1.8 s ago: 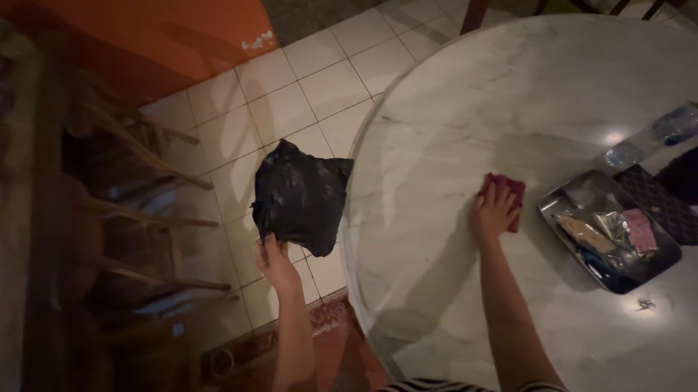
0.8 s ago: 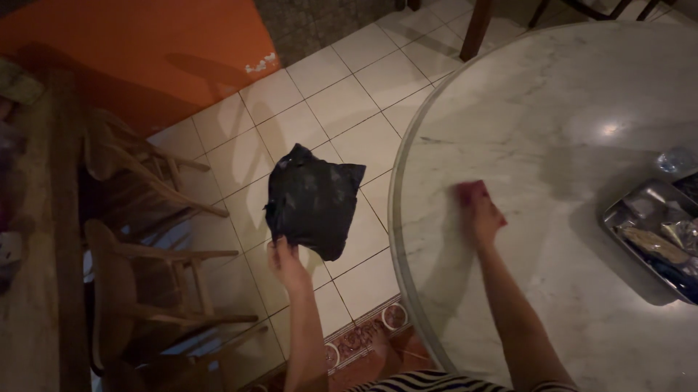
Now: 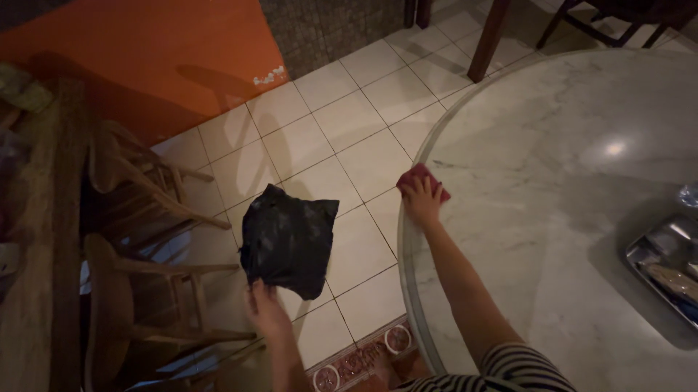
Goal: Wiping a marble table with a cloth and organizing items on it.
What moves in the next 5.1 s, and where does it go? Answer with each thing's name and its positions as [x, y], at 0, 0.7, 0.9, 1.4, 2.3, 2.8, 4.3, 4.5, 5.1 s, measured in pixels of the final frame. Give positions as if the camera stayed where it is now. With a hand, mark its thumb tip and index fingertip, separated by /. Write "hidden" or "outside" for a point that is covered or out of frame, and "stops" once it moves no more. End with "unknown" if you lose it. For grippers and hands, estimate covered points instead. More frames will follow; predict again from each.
dark red cloth: [421, 183] [451, 194] [456, 155] [440, 163] [491, 157] [576, 164] [419, 167] [429, 140] [425, 167]
black plastic package: [288, 241] [348, 177] [348, 146] [366, 102] [409, 88] [410, 84] [392, 80] [386, 82] [386, 76]
left hand: [258, 281]/[257, 275] [308, 216]/[314, 218] [303, 196]/[309, 197] [317, 150]/[321, 151] [352, 131]/[356, 139] [351, 128]/[353, 134] [335, 130]/[338, 135] [331, 132]/[334, 138] [330, 129]/[333, 132]
right hand: [406, 197]/[405, 184] [434, 209]/[437, 191] [437, 167]/[441, 150] [422, 177]/[425, 166] [466, 161]/[472, 141] [549, 160]/[568, 144] [406, 183]/[401, 172] [415, 153]/[409, 145] [408, 186]/[407, 172]

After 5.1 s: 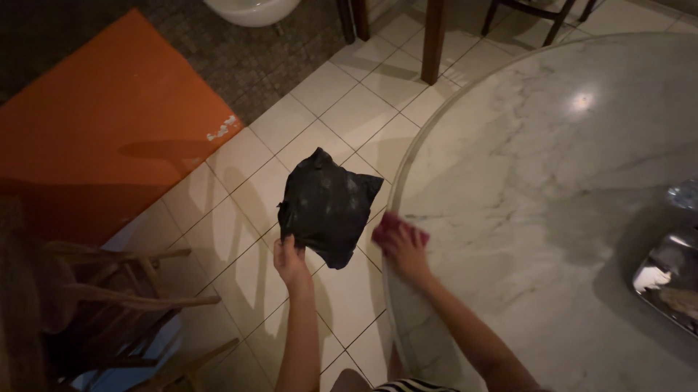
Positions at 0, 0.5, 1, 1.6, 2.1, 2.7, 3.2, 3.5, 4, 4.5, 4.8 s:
dark red cloth: [399, 231] [473, 183] [408, 272] [371, 259] [384, 238] [499, 326] [487, 351] [582, 331] [467, 340] [594, 346] [466, 342]
black plastic package: [328, 207] [334, 211] [394, 211] [457, 224] [470, 233] stops
left hand: [287, 237]/[292, 237] [292, 235]/[297, 236] [351, 217]/[355, 215] [427, 224]/[419, 215] [335, 272]/[333, 265] [332, 356]/[338, 346] [387, 374]/[377, 362] [429, 384]/[373, 370] [420, 381]/[381, 369] [412, 385]/[380, 370] [410, 378]/[378, 366]
right hand: [386, 255]/[382, 241] [454, 193]/[461, 176] [401, 288]/[393, 274] [371, 279]/[370, 262] [374, 254]/[371, 238] [470, 328]/[484, 311] [470, 369]/[478, 346] [547, 338]/[572, 318] [456, 366]/[454, 345] [566, 350]/[583, 330] [452, 365]/[454, 344]

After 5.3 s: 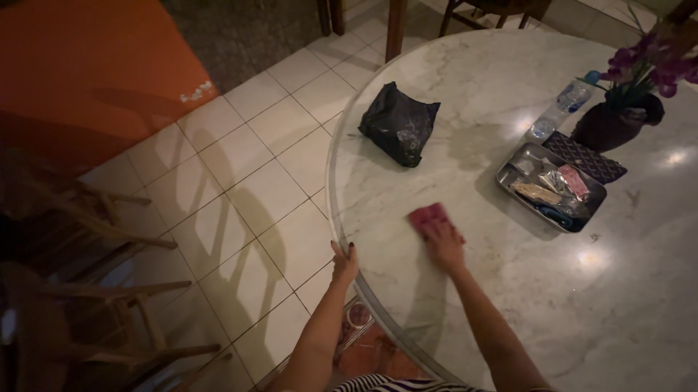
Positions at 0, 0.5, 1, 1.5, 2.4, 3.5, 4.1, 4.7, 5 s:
dark red cloth: [433, 221] [359, 235] [430, 220] [339, 253] [318, 205] [302, 177] [302, 127] [301, 90] [306, 74]
left hand: [354, 242]/[330, 239] [330, 247]/[348, 251] [301, 272]/[326, 270] [298, 268]/[324, 263] [259, 254]/[280, 246] [193, 239]/[212, 227] [205, 175]/[222, 168] [194, 123]/[211, 120] [205, 105]/[221, 101]
right hand: [425, 244]/[419, 228] [350, 260]/[347, 241] [415, 238]/[415, 219] [339, 269]/[330, 259] [319, 196]/[317, 192] [306, 165]/[302, 167] [307, 115]/[303, 118] [306, 78]/[306, 85] [309, 61]/[308, 68]

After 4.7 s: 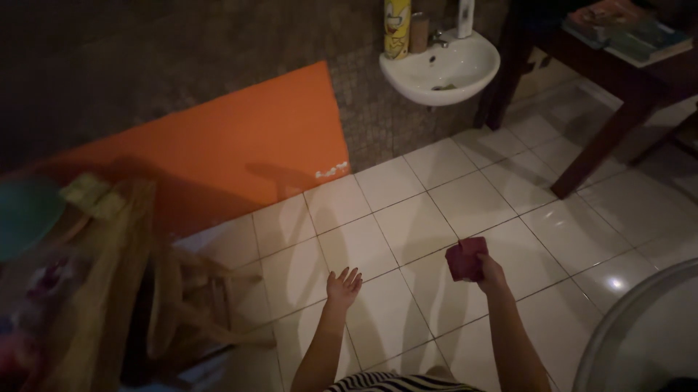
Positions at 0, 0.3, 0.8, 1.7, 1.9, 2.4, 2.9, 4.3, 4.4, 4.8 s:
dark red cloth: [466, 259] [474, 236] [497, 178] [448, 85] [453, 85] [408, 66] [471, 95] [502, 79] [504, 68] [494, 69]
left hand: [331, 269]/[349, 265] [347, 242]/[364, 239] [377, 194]/[391, 191] [383, 133]/[395, 133] [378, 122]/[390, 121] [377, 130]/[387, 127] [420, 97]/[425, 98] [433, 99]/[434, 102] stops
right hand: [479, 252]/[473, 251] [487, 225]/[478, 225] [509, 169]/[502, 170] [445, 88]/[441, 86] [430, 83]/[424, 81] [400, 63]/[399, 57] [464, 94]/[463, 102] [490, 77]/[499, 78] [488, 65]/[501, 67] [493, 80]/[494, 78]

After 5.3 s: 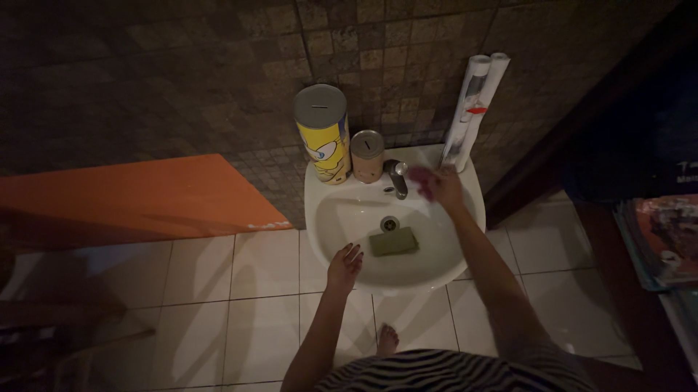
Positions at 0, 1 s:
dark red cloth: [422, 181] [457, 184]
left hand: [345, 248]/[351, 243] [361, 251]/[366, 248]
right hand: [430, 179]/[429, 169] [456, 206]/[454, 188]

